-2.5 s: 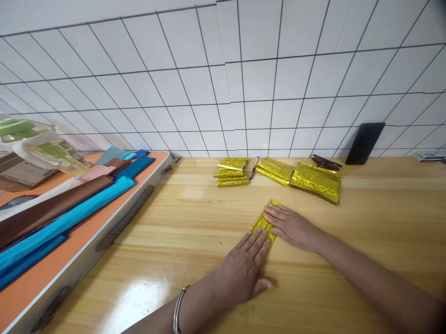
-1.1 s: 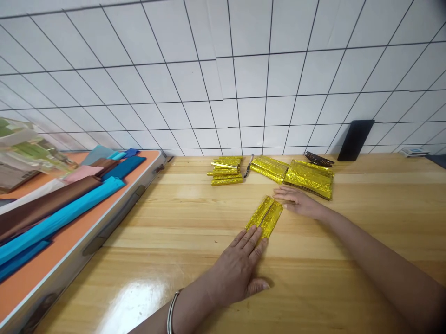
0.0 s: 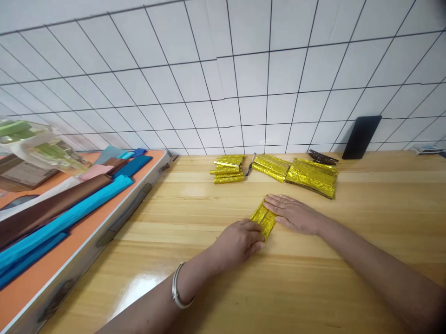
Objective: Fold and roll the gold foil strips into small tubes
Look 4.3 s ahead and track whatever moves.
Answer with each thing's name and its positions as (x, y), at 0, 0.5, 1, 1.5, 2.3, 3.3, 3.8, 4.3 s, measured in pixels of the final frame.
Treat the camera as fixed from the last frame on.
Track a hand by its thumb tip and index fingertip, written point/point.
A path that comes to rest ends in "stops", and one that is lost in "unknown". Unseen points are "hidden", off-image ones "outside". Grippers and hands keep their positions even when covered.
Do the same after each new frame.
left hand: (265, 245)/(265, 244) (270, 234)/(277, 227) (259, 254)/(269, 246) (249, 269)/(260, 258) (263, 245)/(271, 236) (265, 240)/(272, 231) (249, 260)/(259, 248) (256, 255)/(263, 224)

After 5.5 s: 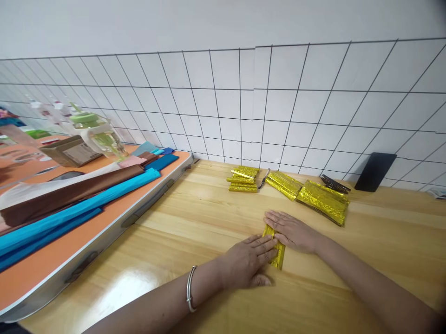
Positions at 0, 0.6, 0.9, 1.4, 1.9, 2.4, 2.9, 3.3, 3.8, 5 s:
folded gold foil strip: (275, 244) (275, 236) stops
left hand: (272, 286)/(280, 252) (273, 286)/(284, 254) (274, 286)/(283, 255) (271, 272)/(282, 253) (266, 266)/(277, 249) (268, 263)/(275, 256) (269, 264)/(280, 250) (265, 259)/(280, 251) (265, 256)/(278, 254) (266, 253)/(270, 256)
right hand: (278, 237)/(266, 221) (278, 221)/(268, 207) (290, 231)/(280, 216) (291, 268)/(280, 260) (287, 267)/(279, 263) (286, 269)/(277, 265) (289, 261)/(283, 259) (285, 268)/(281, 258) (289, 263)/(280, 262) (285, 260)/(280, 260)

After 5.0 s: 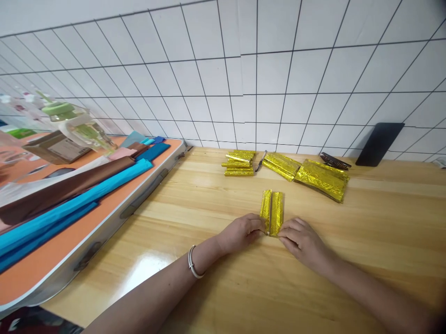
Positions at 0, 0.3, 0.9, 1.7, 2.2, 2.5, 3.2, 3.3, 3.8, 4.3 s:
left hand: (263, 233)/(267, 236) (266, 234)/(269, 237) (267, 231)/(265, 235) (261, 232)/(260, 233) (260, 233)/(261, 233) (260, 230)/(260, 233) (258, 231)/(257, 233) (258, 231)/(256, 233) (257, 232)/(255, 231) (257, 231)/(260, 232)
right hand: (282, 238)/(277, 238) (283, 237)/(279, 238) (284, 234)/(282, 238) (282, 240)/(278, 236) (282, 234)/(278, 236) (282, 234)/(282, 237) (282, 234)/(284, 237) (282, 234)/(284, 237) (283, 234)/(283, 235) (282, 234)/(279, 229)

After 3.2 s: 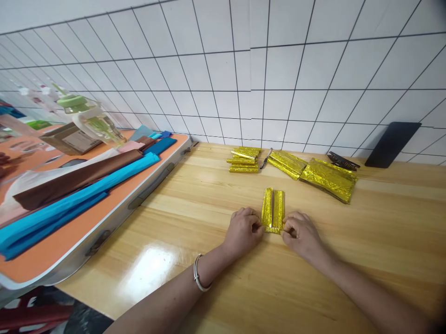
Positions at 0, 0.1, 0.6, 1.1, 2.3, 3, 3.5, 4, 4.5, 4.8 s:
left hand: (262, 228)/(261, 230) (261, 228)/(260, 230) (261, 229)/(258, 228) (261, 228)/(264, 229) (262, 228)/(264, 228) (273, 244)/(277, 240) (268, 253)/(277, 246) (270, 254)/(279, 242) (271, 254)/(279, 244) (271, 254)/(278, 248)
right hand: (286, 232)/(288, 235) (286, 232)/(288, 235) (287, 232)/(287, 233) (286, 232)/(283, 227) (285, 232)/(285, 235) (282, 232)/(286, 235) (286, 233)/(287, 235) (287, 232)/(288, 235) (287, 232)/(289, 234) (296, 229)/(287, 226)

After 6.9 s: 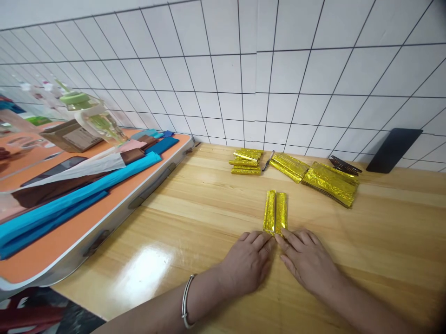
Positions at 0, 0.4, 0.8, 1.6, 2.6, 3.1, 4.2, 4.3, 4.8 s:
folded gold foil strip: (275, 213) (276, 215) (277, 215) (277, 217) (292, 220) (294, 223) (286, 229) stops
left hand: (272, 261)/(279, 242) (273, 264)/(280, 243) (274, 264)/(281, 242) (277, 267)/(281, 243) (275, 228)/(276, 226) (274, 224)/(280, 219) (270, 213)/(277, 210) (270, 213)/(277, 210) (270, 212)/(279, 205)
right hand: (284, 253)/(276, 237) (287, 256)/(277, 239) (288, 255)/(279, 238) (296, 258)/(284, 238) (277, 267)/(272, 243) (284, 236)/(280, 212) (296, 214)/(286, 209) (295, 209)/(285, 202) (291, 213)/(277, 205)

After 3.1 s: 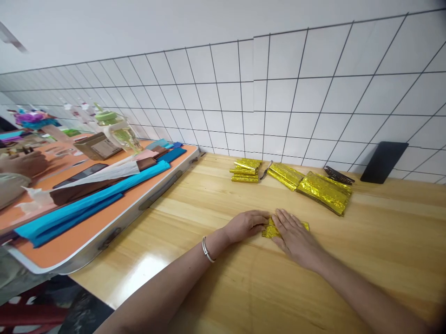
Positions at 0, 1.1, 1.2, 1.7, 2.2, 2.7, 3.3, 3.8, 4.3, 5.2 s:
folded gold foil strip: (284, 227) (277, 233) stops
left hand: (266, 228)/(271, 223) (263, 218)/(270, 215) (263, 218)/(270, 215) (263, 217)/(272, 211) (264, 218)/(273, 212) (263, 217)/(271, 209) (262, 222)/(266, 217) (255, 217)/(262, 208) (262, 219)/(266, 215) (261, 218)/(267, 211)
right hand: (275, 239)/(272, 217) (286, 218)/(278, 214) (286, 214)/(277, 208) (284, 218)/(271, 211) (284, 217)/(271, 208) (282, 218)/(270, 210) (283, 219)/(270, 209) (288, 220)/(272, 210) stops

